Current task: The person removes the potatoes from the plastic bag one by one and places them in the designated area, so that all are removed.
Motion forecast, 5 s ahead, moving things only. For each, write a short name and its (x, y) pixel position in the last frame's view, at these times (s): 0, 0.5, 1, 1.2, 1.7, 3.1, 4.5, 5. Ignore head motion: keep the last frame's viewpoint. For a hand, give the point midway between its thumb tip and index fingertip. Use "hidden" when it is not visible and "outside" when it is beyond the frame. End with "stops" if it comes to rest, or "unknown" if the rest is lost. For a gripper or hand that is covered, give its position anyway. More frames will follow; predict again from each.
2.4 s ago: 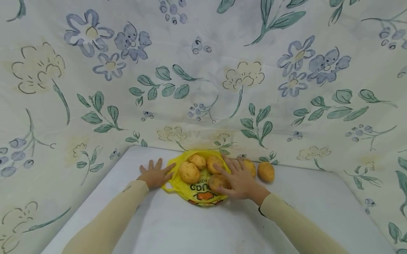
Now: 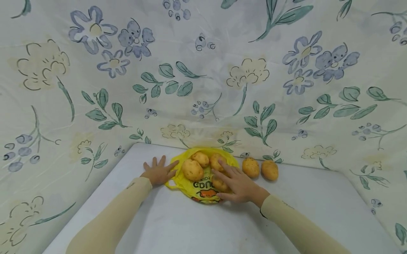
yellow-brown potato with dark patch: (220, 182) (220, 182) (220, 182) (219, 184) (220, 185) (211, 191) (206, 195) (210, 192)
right hand: (204, 181) (205, 183) (205, 181) (204, 181) (204, 182) (194, 190) (191, 197) (194, 192)

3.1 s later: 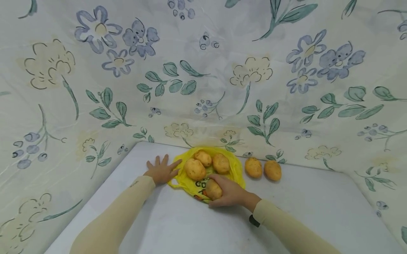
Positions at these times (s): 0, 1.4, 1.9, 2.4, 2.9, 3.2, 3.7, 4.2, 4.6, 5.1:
yellow-brown potato with dark patch: (214, 189) (209, 194) (214, 191) (227, 170) (232, 168) (234, 167) (248, 165) (266, 159) (281, 156) (291, 158)
right hand: (197, 188) (194, 195) (197, 190) (210, 171) (215, 168) (217, 167) (230, 165) (247, 157) (263, 153) (274, 155)

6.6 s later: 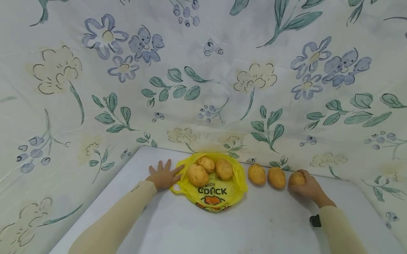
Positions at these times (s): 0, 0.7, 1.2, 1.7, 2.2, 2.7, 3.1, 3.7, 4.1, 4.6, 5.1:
right hand: (282, 176) (283, 176) (283, 177) (283, 177) (283, 178) (284, 178) (286, 177) (297, 166) (277, 160) (250, 160) (234, 163)

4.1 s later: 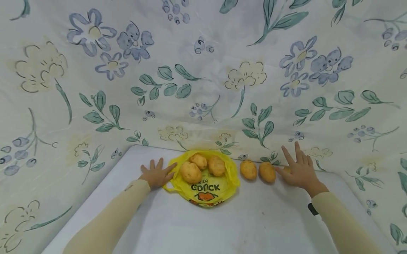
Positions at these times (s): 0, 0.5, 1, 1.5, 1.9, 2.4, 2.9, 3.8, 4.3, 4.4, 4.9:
right hand: (268, 156) (242, 156) (226, 160) (218, 160) (215, 161) (207, 164) (202, 165) unknown

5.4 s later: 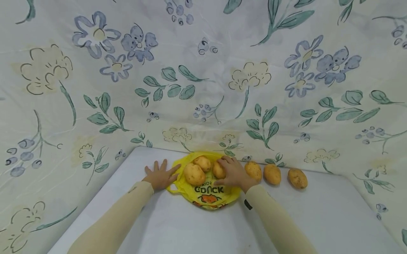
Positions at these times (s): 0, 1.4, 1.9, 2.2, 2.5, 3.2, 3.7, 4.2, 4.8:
round yellow potato: (219, 169) (218, 173) (215, 174) (214, 175) (214, 177) (213, 177) (217, 172) (214, 173) (219, 168)
right hand: (205, 171) (204, 171) (201, 173) (200, 175) (198, 176) (198, 178) (201, 173) (198, 173) (202, 168)

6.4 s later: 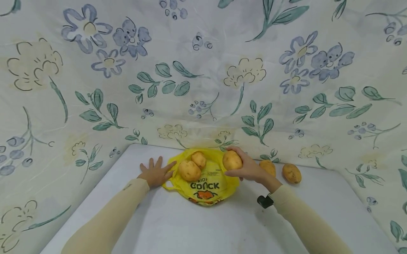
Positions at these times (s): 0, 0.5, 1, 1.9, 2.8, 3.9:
round yellow potato: (232, 161) (237, 164) (238, 166) (245, 172) (246, 183) (248, 186)
right hand: (215, 160) (219, 164) (220, 166) (229, 170) (230, 179) (234, 182)

